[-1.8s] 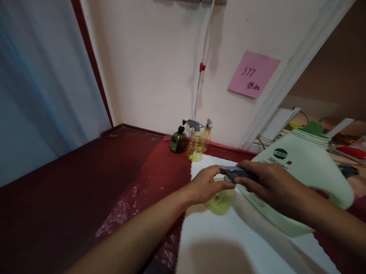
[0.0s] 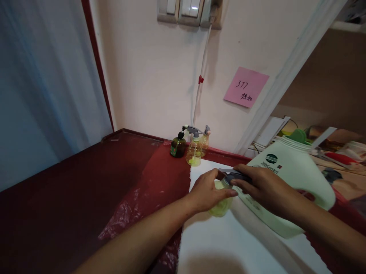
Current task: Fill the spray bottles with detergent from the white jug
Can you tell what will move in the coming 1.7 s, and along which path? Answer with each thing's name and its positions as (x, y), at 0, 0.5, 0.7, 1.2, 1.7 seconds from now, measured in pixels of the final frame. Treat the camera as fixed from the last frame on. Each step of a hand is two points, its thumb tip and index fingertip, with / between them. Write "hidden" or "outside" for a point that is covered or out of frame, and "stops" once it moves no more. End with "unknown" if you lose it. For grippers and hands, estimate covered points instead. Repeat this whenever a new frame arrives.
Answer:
smooth yellow spray bottle with grey trigger: (220, 201) (220, 200) (219, 200) (218, 195) (217, 190)
left hand: (237, 192)/(229, 179) (234, 189)/(235, 182) (233, 189)/(235, 181) (216, 182)/(219, 176) (214, 178)/(214, 177)
right hand: (232, 179)/(235, 183) (232, 179)/(236, 183) (231, 177)/(230, 179) (235, 223)/(234, 219) (207, 205)/(218, 176)

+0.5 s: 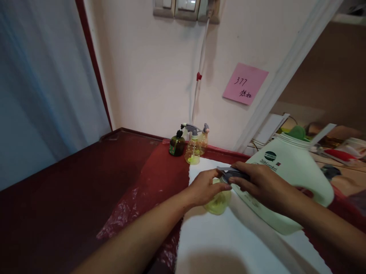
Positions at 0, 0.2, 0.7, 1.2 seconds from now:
smooth yellow spray bottle with grey trigger: (218, 198) (217, 198) (216, 194) (215, 189)
left hand: (233, 187)/(233, 180) (231, 187)/(234, 178) (215, 180)/(218, 174) (212, 177)/(212, 175)
right hand: (230, 177)/(234, 181) (229, 176)/(228, 177) (233, 221)/(233, 217) (205, 203)/(217, 174)

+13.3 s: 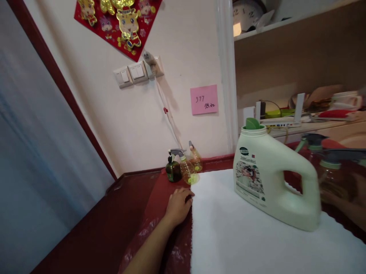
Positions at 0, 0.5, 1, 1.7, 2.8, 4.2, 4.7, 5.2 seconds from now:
white detergent jug: (272, 177) (272, 177) (272, 177) (271, 169) (249, 177) (251, 173) stops
ribbed yellow bottle: (189, 172) (189, 172) (189, 172) (189, 172) (189, 172) (187, 169) (185, 173) (206, 202)
grey and pale green spray head with tube: (177, 153) (177, 153) (177, 153) (177, 153) (177, 153) (177, 151) (175, 152) (202, 172)
left hand: (190, 199)/(195, 196) (189, 197)/(192, 194) (189, 195)/(191, 193) (190, 196)/(193, 193) (188, 199)/(193, 195) (193, 170)/(181, 158) (191, 175)/(179, 162) (210, 208)/(199, 182)

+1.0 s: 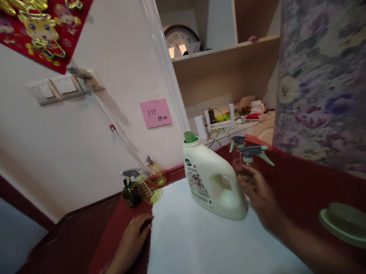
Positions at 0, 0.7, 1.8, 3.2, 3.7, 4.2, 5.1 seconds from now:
white detergent jug: (210, 179) (212, 177) (198, 189) stops
ribbed yellow bottle: (149, 191) (149, 191) (149, 191) (148, 191) (143, 198) (159, 230) (160, 239)
grey and pale green spray head with tube: (132, 174) (132, 174) (132, 174) (135, 174) (128, 178) (149, 200) (154, 212)
left hand: (150, 223)/(154, 218) (152, 224)/(156, 218) (149, 228)/(155, 221) (155, 190)/(142, 180) (149, 199)/(137, 187) (163, 237)/(150, 210) (167, 255)/(155, 213)
right hand: (240, 179)/(240, 168) (219, 179)/(225, 179) (207, 183)/(212, 183) (212, 186)/(217, 178) (220, 182)/(224, 170) (168, 223)/(166, 210) (160, 240)/(164, 213)

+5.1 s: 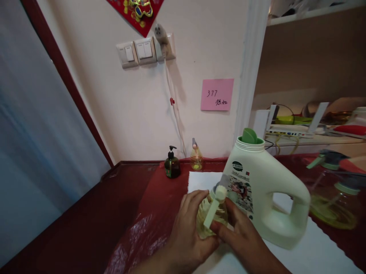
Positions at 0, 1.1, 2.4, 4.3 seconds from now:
ribbed yellow bottle: (210, 218) (203, 243) (209, 227) hidden
grey and pale green spray head with tube: (219, 194) (166, 191) (173, 191) (202, 195)
left hand: (222, 237)/(211, 193) (170, 185)/(181, 178) (163, 189)/(164, 190) unknown
right hand: (211, 219)/(210, 195) (201, 253)/(194, 215) (205, 228)/(204, 202) unknown

